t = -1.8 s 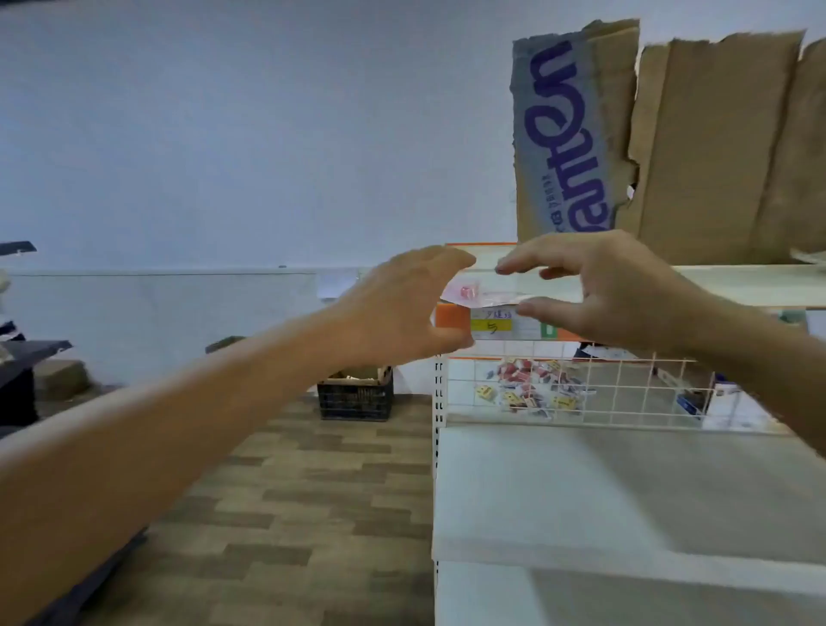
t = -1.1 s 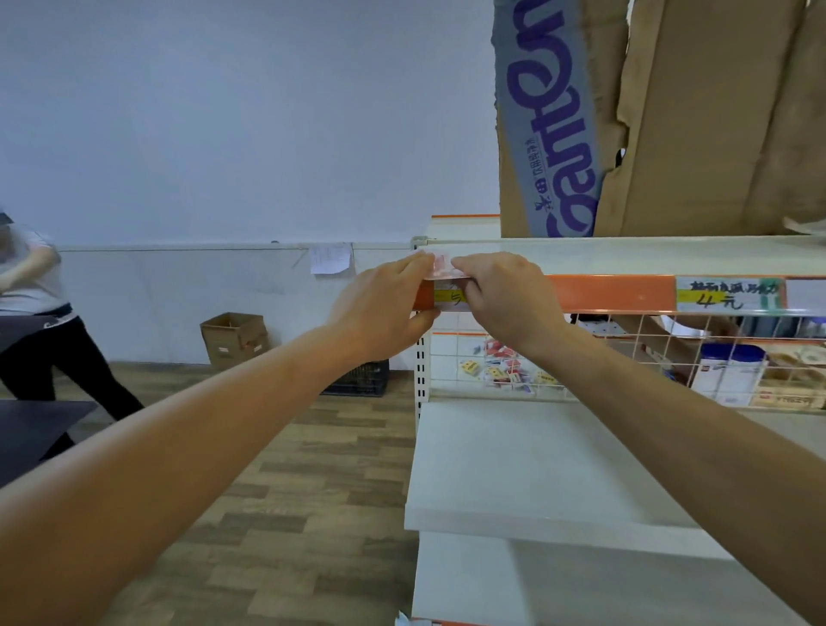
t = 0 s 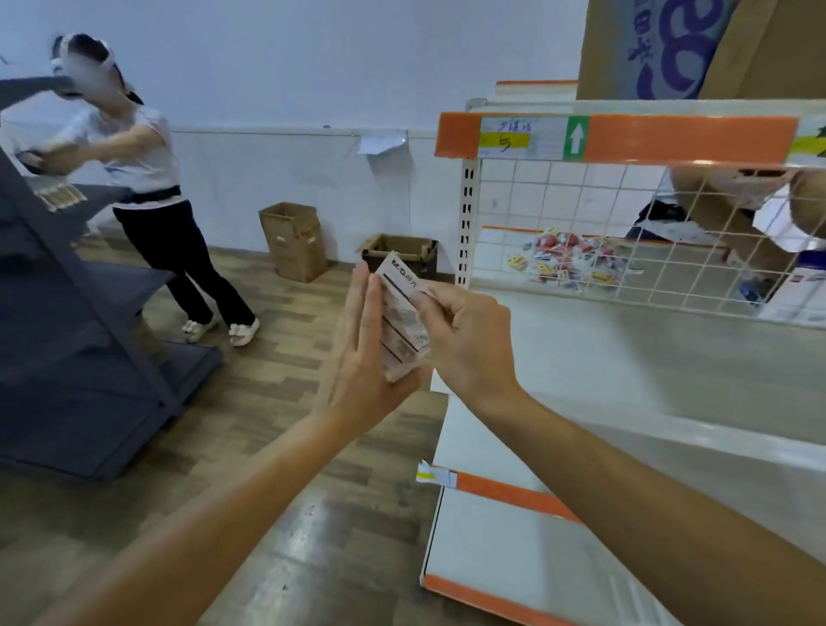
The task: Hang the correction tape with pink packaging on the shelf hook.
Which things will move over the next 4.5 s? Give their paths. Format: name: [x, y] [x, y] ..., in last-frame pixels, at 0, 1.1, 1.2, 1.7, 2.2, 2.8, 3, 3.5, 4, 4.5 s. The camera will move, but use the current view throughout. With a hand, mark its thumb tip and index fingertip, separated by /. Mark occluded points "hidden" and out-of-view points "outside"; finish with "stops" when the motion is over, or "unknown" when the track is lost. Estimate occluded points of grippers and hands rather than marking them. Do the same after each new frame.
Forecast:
pink correction tape pack: [401, 318] [278, 364] [267, 354] [292, 303] [343, 247] [394, 204] [421, 204] [494, 186] [556, 179] [626, 188]
left hand: [431, 353]/[371, 274] [277, 375]/[285, 375] [265, 361]/[273, 362] [284, 320]/[297, 311] [339, 251]/[345, 254] [390, 210]/[394, 211] [416, 209]/[421, 210] [490, 191]/[493, 192] [548, 182]/[557, 185] [615, 190]/[624, 193]
right hand: [416, 287]/[401, 286] [300, 326]/[331, 316] [285, 320]/[300, 326] [314, 284]/[308, 285] [360, 235]/[355, 235] [409, 196]/[406, 196] [436, 197]/[434, 196] [508, 180]/[505, 180] [572, 175]/[570, 178] [643, 187]/[642, 186]

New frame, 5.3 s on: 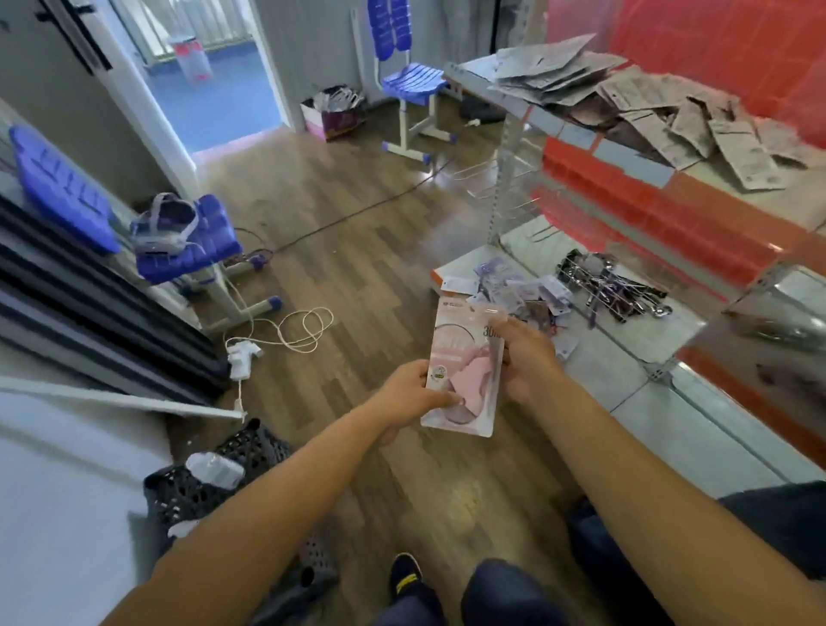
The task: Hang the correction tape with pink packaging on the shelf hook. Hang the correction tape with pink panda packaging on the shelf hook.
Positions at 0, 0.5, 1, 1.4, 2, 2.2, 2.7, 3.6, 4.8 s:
pink correction tape pack: [466, 365] [581, 212] [654, 103] outside outside outside outside outside outside
pink panda correction tape pack: [745, 155] [745, 155] [745, 155] [745, 155] [745, 155] [745, 155] [745, 155] [729, 131] [742, 14]
left hand: [459, 403]/[459, 378] [563, 261]/[565, 249] [628, 174]/[635, 163] [701, 86]/[716, 75] [806, 2]/outside [801, 5]/outside outside [703, 140]/[731, 124] [706, 65]/[715, 53]
right hand: [486, 322]/[480, 320] [617, 205]/[616, 206] [696, 116]/[694, 108] outside outside outside outside [712, 137]/[742, 127] outside

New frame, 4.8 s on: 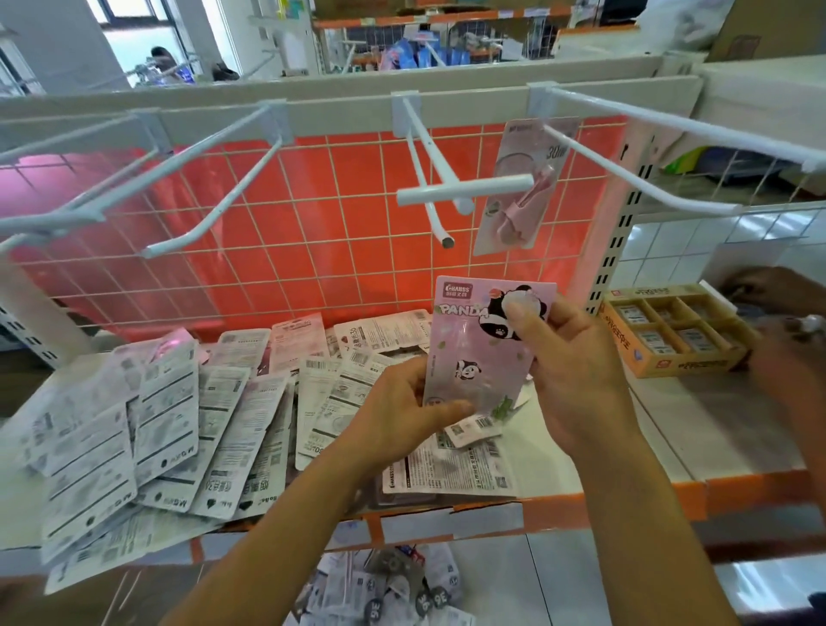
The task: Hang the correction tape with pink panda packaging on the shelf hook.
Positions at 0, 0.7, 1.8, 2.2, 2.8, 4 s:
pink panda correction tape pack: [485, 346] [426, 302] [392, 283] [397, 220] [398, 197] [393, 190]
pink panda correction tape pack: [483, 378] [483, 378] [483, 378] [483, 378] [483, 378] [441, 355]
left hand: [475, 401]/[474, 384] [460, 373]/[464, 340] [454, 373]/[450, 348] [426, 257]/[417, 251] [411, 253]/[388, 258] [431, 388]/[410, 350]
right hand: [504, 303]/[491, 292] [455, 248]/[463, 242] [455, 246]/[454, 225] [446, 199]/[438, 185] [429, 189]/[435, 196] [465, 337]/[449, 324]

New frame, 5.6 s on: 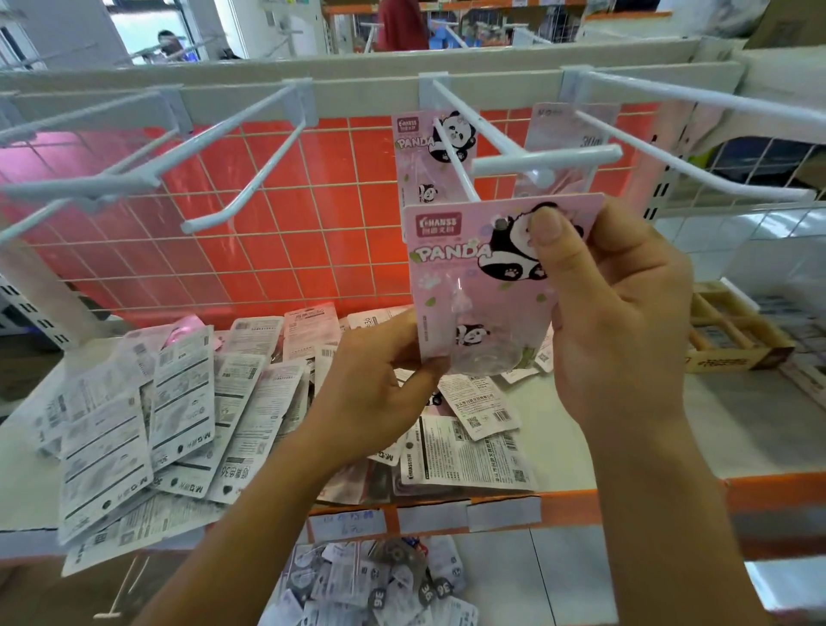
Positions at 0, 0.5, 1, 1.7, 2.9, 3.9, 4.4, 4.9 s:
pink panda correction tape pack: [493, 287] [446, 208] [439, 183] [438, 178] [438, 178] [438, 178] [438, 178] hidden
pink panda correction tape pack: [521, 373] [521, 373] [521, 373] [477, 334] [476, 339] [486, 293] [454, 245] [441, 192]
left hand: [440, 355]/[463, 329] [426, 274]/[426, 257] [423, 266]/[406, 271] [465, 379]/[451, 354] [451, 394]/[457, 373] [441, 360]/[456, 333] [430, 303]/[434, 303] [424, 248]/[428, 277]

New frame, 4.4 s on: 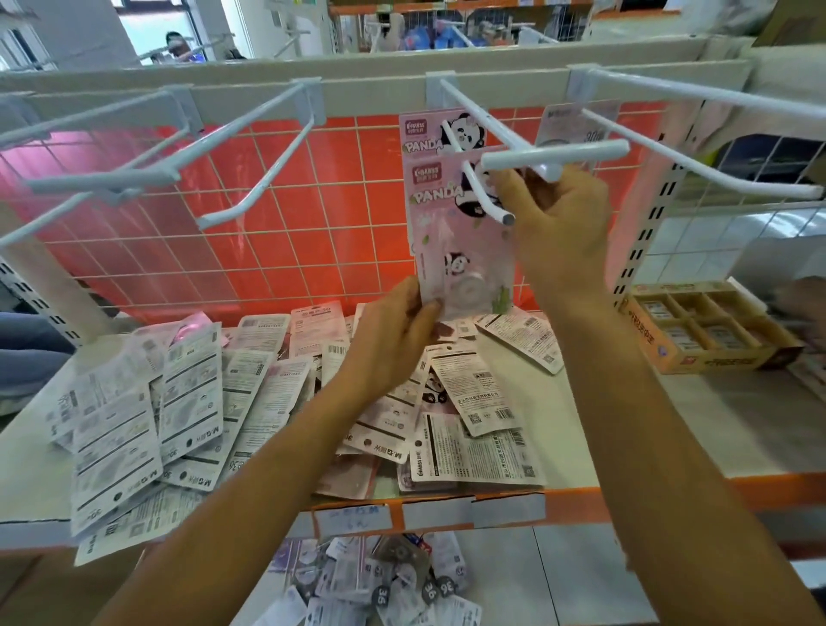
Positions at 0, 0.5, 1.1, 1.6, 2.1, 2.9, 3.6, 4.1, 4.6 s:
pink panda correction tape pack: [462, 235] [448, 187] [449, 178] [449, 178] [449, 178] [449, 178] [449, 178] [449, 178] hidden
pink panda correction tape pack: [523, 337] [523, 337] [526, 330] [517, 361] [512, 342] [503, 301] [505, 294] [464, 241] [442, 189]
left hand: [436, 300]/[439, 299] [429, 246]/[433, 275] [488, 365]/[465, 344] [489, 393]/[465, 365] [501, 410]/[480, 355] [448, 372]/[462, 352] [454, 364]/[469, 343] [440, 303]/[438, 302] [419, 254]/[405, 294]
right hand: [489, 162]/[494, 169] [477, 139]/[481, 167] [495, 349]/[520, 323] [529, 342]/[522, 343] [539, 329]/[520, 317] [560, 232]/[546, 230] [560, 217]/[553, 211] [494, 172]/[495, 169] [479, 154]/[487, 167]

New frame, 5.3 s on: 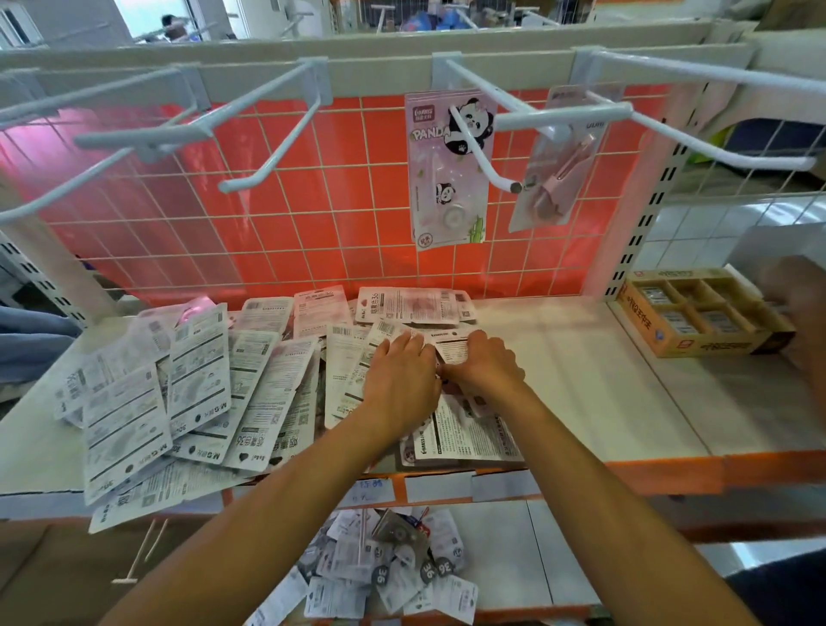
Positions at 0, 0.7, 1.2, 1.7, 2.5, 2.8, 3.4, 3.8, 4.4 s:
pink panda correction tape pack: [458, 359] [496, 331] [459, 330] [445, 336] [501, 331] [504, 295] [505, 272] [488, 256] [449, 172]
left hand: [438, 369]/[430, 340] [474, 356]/[460, 339] [453, 380]/[439, 336] [425, 404]/[433, 369] [458, 409]/[477, 375] [452, 379]/[471, 343] [447, 360]/[470, 326] [446, 342]/[459, 307] [425, 242]/[424, 263]
right hand: [435, 366]/[469, 345] [496, 305]/[473, 308] [466, 314]/[454, 301] [470, 300]/[455, 291] [547, 287]/[540, 275] [559, 255]/[558, 234] [564, 228]/[561, 206] [535, 210]/[531, 195] [484, 132]/[485, 154]

